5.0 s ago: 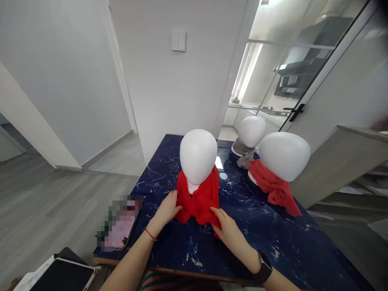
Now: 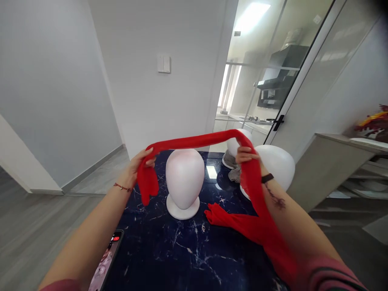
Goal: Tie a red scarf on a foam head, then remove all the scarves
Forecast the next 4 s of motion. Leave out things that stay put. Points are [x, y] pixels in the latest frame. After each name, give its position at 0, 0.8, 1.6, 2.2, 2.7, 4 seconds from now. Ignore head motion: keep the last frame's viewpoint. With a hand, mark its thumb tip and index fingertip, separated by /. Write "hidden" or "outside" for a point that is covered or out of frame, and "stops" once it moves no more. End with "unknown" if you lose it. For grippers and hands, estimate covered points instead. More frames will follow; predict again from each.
bright red scarf: [233, 136] [212, 207] [211, 215] [200, 211] [199, 212] [164, 245]
left hand: [154, 149]/[157, 153] [153, 181]/[156, 178] [169, 216]/[165, 202] [176, 203]/[179, 199] [182, 212]/[180, 207] unknown
right hand: [240, 147]/[243, 152] [207, 196]/[203, 192] [200, 188]/[198, 190] [193, 209]/[196, 206] [192, 208]/[194, 204] outside

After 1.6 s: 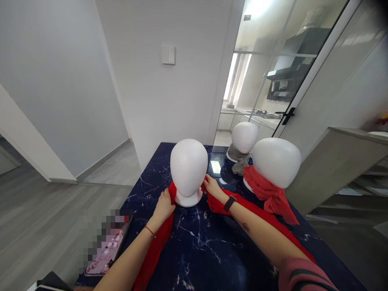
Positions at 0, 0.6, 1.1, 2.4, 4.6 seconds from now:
bright red scarf: [213, 204] [203, 199] [202, 200] [169, 225] [242, 188]
left hand: [173, 203]/[170, 190] [180, 191]/[183, 188] [186, 199]/[184, 195] unknown
right hand: [203, 179]/[201, 181] [196, 197]/[199, 195] [195, 196]/[197, 193] [144, 272]/[150, 262] [345, 234]/[310, 226]

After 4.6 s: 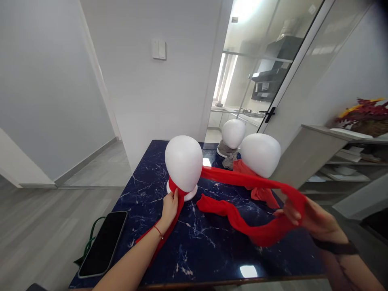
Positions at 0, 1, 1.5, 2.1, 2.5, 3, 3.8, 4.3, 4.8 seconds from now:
bright red scarf: [233, 179] [170, 206] [174, 221] [217, 181] [167, 181] [180, 196] [183, 206] [184, 206] [181, 210]
right hand: [313, 207]/[288, 206] [136, 237]/[143, 234] outside/[188, 288] [285, 181]/[266, 177] [172, 117]/[176, 119] [220, 162]/[220, 164] [179, 217]/[176, 216] [185, 211]/[183, 218] [179, 212]/[182, 222]

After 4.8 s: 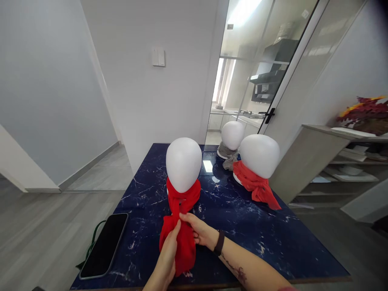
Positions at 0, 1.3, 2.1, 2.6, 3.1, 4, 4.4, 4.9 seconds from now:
bright red scarf: [181, 212] [182, 205] [186, 204] [186, 201] [183, 201] [182, 198] [182, 196] [184, 211]
left hand: [183, 221]/[188, 223] [172, 211]/[169, 197] [178, 214]/[186, 198] [181, 211]/[186, 199] [175, 212]/[175, 206] [149, 201]/[153, 201] [148, 204]/[153, 202] [180, 220]/[180, 221]
right hand: [178, 213]/[182, 223] [183, 210]/[183, 203] [184, 207]/[184, 203] [188, 201]/[186, 207] [189, 201]/[187, 202] [193, 199]/[197, 193] [201, 189]/[202, 190] [187, 208]/[189, 207]

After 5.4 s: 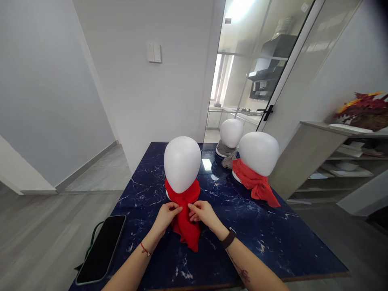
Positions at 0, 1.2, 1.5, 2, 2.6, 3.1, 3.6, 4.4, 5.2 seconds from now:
bright red scarf: [184, 207] [181, 206] [181, 206] [181, 206] [181, 206] [190, 205] [290, 243] [308, 242] [302, 241]
white foam head: [182, 165] [182, 165] [182, 165] [182, 165] [182, 165] [190, 158] [302, 171] [309, 189] [309, 193]
left hand: [184, 207]/[180, 211] [169, 198]/[169, 206] [166, 187]/[167, 187] [169, 192]/[171, 190] [167, 188]/[170, 184] [177, 189]/[175, 181] outside/[283, 264] [285, 242]/[281, 218] [279, 239]/[278, 220]
right hand: [185, 206]/[188, 213] [199, 197]/[201, 190] [200, 194]/[196, 185] [197, 192]/[194, 184] [199, 192]/[196, 186] [203, 184]/[205, 177] [287, 216]/[281, 205] [305, 223]/[297, 216] [304, 226]/[300, 228]

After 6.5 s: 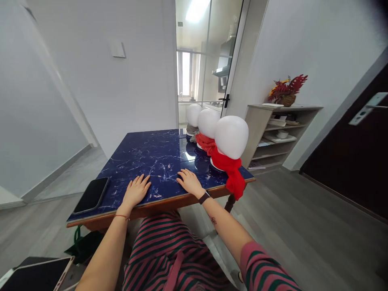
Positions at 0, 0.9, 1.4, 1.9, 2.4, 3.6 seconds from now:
right hand: [178, 179]/[178, 173] [178, 179]/[178, 174] [178, 179]/[178, 174] [180, 177]/[180, 173] [182, 170]/[184, 169] [182, 169]/[183, 168]

